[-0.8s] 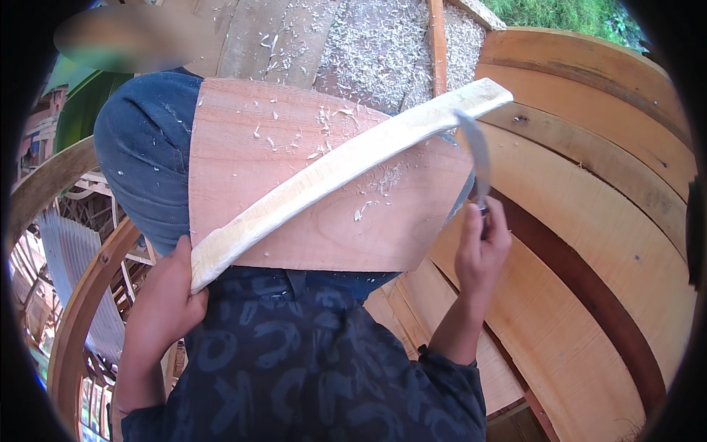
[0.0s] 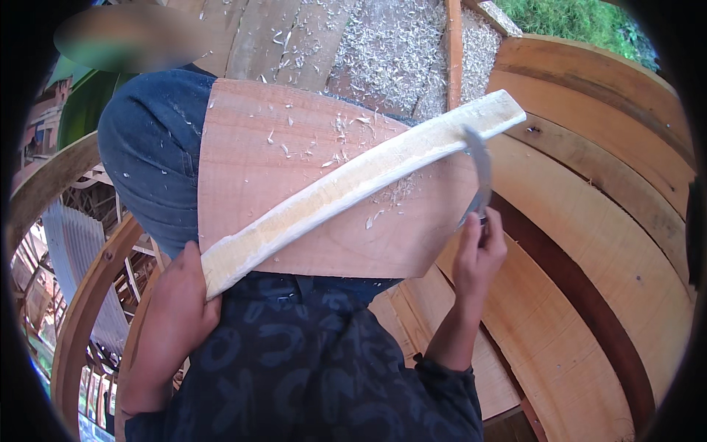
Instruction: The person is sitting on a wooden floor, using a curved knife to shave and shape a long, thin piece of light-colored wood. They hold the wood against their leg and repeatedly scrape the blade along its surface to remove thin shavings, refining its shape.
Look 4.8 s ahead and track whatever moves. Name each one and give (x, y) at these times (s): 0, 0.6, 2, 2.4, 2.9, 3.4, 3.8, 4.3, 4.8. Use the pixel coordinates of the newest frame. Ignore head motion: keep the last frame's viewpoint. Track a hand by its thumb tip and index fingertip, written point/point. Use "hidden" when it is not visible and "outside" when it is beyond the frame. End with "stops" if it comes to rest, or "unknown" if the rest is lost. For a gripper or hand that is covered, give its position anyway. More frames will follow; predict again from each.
long pale wooden stick: (356, 180) (358, 179) (353, 161) (352, 177) (348, 171) (350, 164) (349, 157) (313, 147) (307, 165)
curved knife: (484, 183) (518, 189) (526, 176) (504, 168) (472, 174) (498, 172) (535, 183) (249, 210) (362, 151)
left hand: (208, 290)/(196, 254) (209, 288)/(197, 258) (192, 289)/(209, 238) (180, 286)/(197, 264) (183, 282)/(195, 263) (185, 277)/(192, 264) (181, 272)/(191, 262) (178, 281)/(191, 277) (221, 285)/(233, 285)
right hand: (466, 218)/(470, 214) (493, 219)/(494, 218) (488, 204)/(493, 201) (474, 202)/(481, 198) (460, 210)/(470, 202) (476, 202)/(481, 201) (515, 198)/(511, 200) (281, 246)/(294, 223) (384, 190)/(396, 198)

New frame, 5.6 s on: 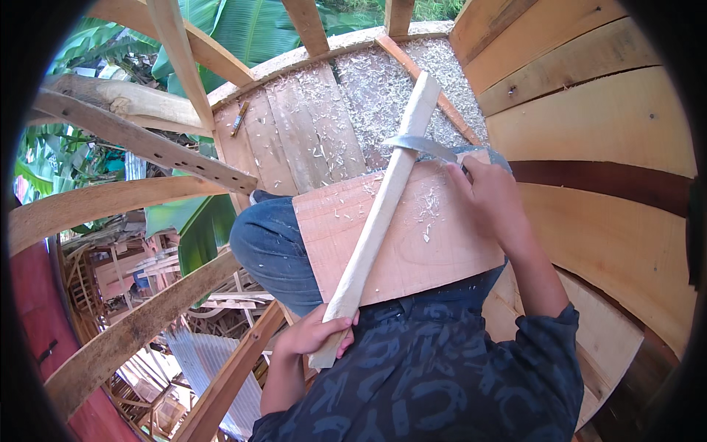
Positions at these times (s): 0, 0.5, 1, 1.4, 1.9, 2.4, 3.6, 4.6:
long pale wooden stick: (381, 212) (383, 206) (381, 215) (390, 207) (408, 183) (415, 182) (416, 189) (413, 195)
curved knife: (432, 148) (428, 145) (435, 137) (495, 111) (425, 204) (446, 182) (451, 175) (455, 169)
left hand: (352, 321)/(354, 321) (350, 320)/(351, 320) (346, 332)/(349, 332) (341, 336)/(339, 334) (358, 295)/(328, 279) (374, 287)/(349, 272) (376, 295)/(351, 277) (368, 306)/(347, 286)
right hand: (448, 171)/(467, 180) (444, 166)/(464, 175) (455, 151)/(471, 164) (502, 126)/(513, 144) (441, 224)/(456, 230) (458, 193)/(482, 205) (460, 180)/(488, 191) (462, 178)/(491, 186)

